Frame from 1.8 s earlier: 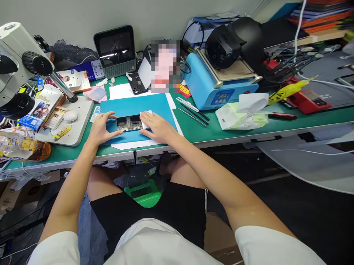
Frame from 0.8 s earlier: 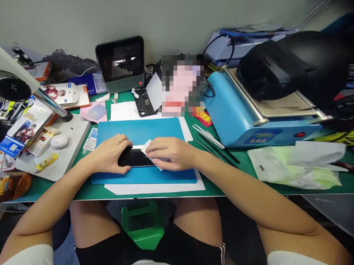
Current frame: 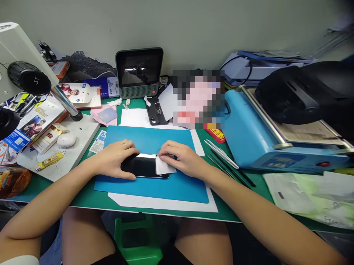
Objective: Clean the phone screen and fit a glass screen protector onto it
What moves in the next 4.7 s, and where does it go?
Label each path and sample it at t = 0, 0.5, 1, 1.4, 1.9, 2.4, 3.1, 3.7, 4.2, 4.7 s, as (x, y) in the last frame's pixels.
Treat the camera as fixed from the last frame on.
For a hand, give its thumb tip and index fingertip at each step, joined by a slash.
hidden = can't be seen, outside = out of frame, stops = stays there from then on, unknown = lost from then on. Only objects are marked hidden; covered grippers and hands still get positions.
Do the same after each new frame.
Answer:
white cleaning wipe: (164, 166) (157, 162) (164, 147) (155, 141) (156, 142) (157, 145) (158, 144) (156, 145) (157, 142) (155, 146)
black smartphone: (145, 166) (146, 164) (148, 158) stops
left hand: (137, 179)/(138, 156) (138, 176)/(141, 154) (138, 168)/(142, 148) stops
right hand: (160, 156)/(157, 158) (156, 152)/(157, 156) (167, 140)/(166, 145) (161, 153)/(153, 148) (159, 149)/(154, 151) (161, 149)/(158, 151) (159, 149)/(155, 151) (159, 150)/(155, 152) (161, 146)/(156, 149) (160, 150)/(158, 154)

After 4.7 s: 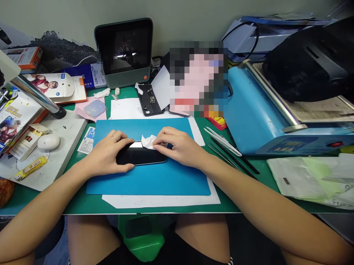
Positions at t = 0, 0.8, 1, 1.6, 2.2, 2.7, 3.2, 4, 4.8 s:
white cleaning wipe: (149, 141) (156, 133) (155, 143) (157, 151) (146, 150) (121, 155) (153, 151) stops
left hand: (134, 165)/(135, 143) (134, 165)/(135, 142) (134, 165)/(135, 142) (134, 165)/(135, 142) (147, 186)/(151, 150) (127, 184)/(127, 153) (167, 183)/(162, 151) (163, 177)/(164, 155) (160, 175)/(163, 157)
right hand: (154, 145)/(152, 149) (159, 138)/(165, 142) (153, 162)/(159, 161) (153, 155)/(149, 155) (160, 140)/(151, 129) (163, 136)/(148, 128) stops

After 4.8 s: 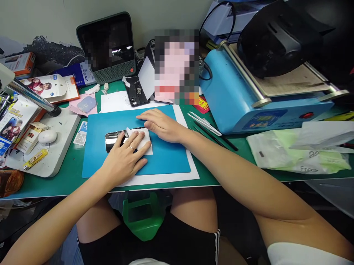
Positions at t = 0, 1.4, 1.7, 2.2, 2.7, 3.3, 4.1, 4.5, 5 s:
white cleaning wipe: (141, 141) (139, 141) (139, 141) (141, 141) (135, 137) (136, 138) (139, 136) (138, 136) (116, 141)
left hand: (146, 159)/(149, 143) (144, 158)/(149, 143) (144, 157)/(149, 143) (143, 157)/(150, 142) (139, 151)/(144, 136) (139, 154)/(143, 139) (141, 152)/(148, 138) (142, 152)/(147, 137) (119, 158)/(125, 140)
right hand: (143, 124)/(133, 120) (144, 123)/(133, 119) (144, 122)/(133, 119) (143, 121)/(132, 120) (148, 148)/(138, 128) stops

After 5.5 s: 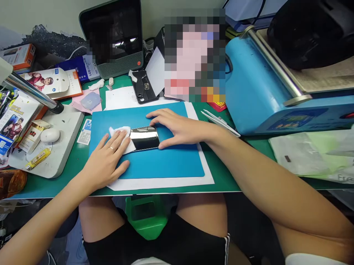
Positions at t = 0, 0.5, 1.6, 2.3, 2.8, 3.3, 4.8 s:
white cleaning wipe: (123, 138) (142, 130) (137, 132) (141, 137) (110, 147) (99, 146) (101, 122)
left hand: (129, 160)/(131, 137) (143, 147)/(148, 129) (137, 153)/(143, 134) (144, 160)/(146, 137) (116, 170)/(117, 146) (108, 132)/(105, 139) (132, 156)/(127, 135)
right hand: (157, 150)/(149, 130) (156, 149)/(149, 129) (157, 149)/(148, 129) (157, 150)/(142, 108) (157, 151)/(142, 122) (134, 145)/(131, 132) (118, 146)/(115, 135)

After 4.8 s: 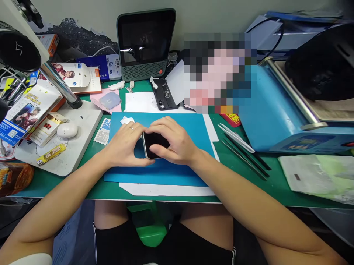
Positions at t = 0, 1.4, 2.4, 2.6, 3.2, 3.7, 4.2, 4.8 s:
black-edged glass screen protector: (163, 144) (166, 145) (166, 145) (166, 145) (166, 145) (166, 144) (167, 151) (168, 147)
right hand: (148, 146)/(143, 135) (155, 134)/(147, 136) (156, 134)/(151, 136) (155, 135)/(152, 136) (154, 136)/(153, 135) (146, 160)/(148, 136) (151, 176)/(140, 138) (153, 161)/(143, 143)

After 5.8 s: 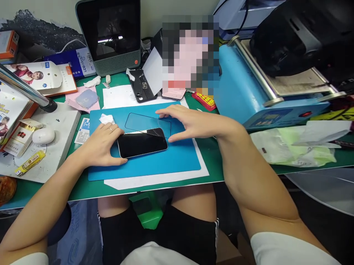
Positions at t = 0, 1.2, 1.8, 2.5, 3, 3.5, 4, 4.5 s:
white cleaning wipe: (107, 119) (112, 126) (112, 124) (130, 131) (143, 150) (146, 149) (165, 144) (151, 161)
black smartphone: (143, 143) (149, 151) stops
black-edged glass screen protector: (148, 125) (144, 111) (145, 118) (142, 115) (142, 115) (146, 114) (146, 113) (148, 112)
left hand: (129, 161)/(123, 140) (108, 123)/(107, 117) (107, 124)/(108, 118) (126, 134)/(125, 135) (136, 163)/(141, 163) (149, 189)/(161, 153) (170, 196)/(177, 145) (159, 208)/(164, 160)
right hand: (167, 143)/(154, 115) (159, 102)/(155, 112) (160, 112)/(153, 108) (138, 152)/(134, 128) (155, 125)/(145, 128) (160, 103)/(152, 105) (156, 105)/(148, 107) (156, 104)/(147, 108)

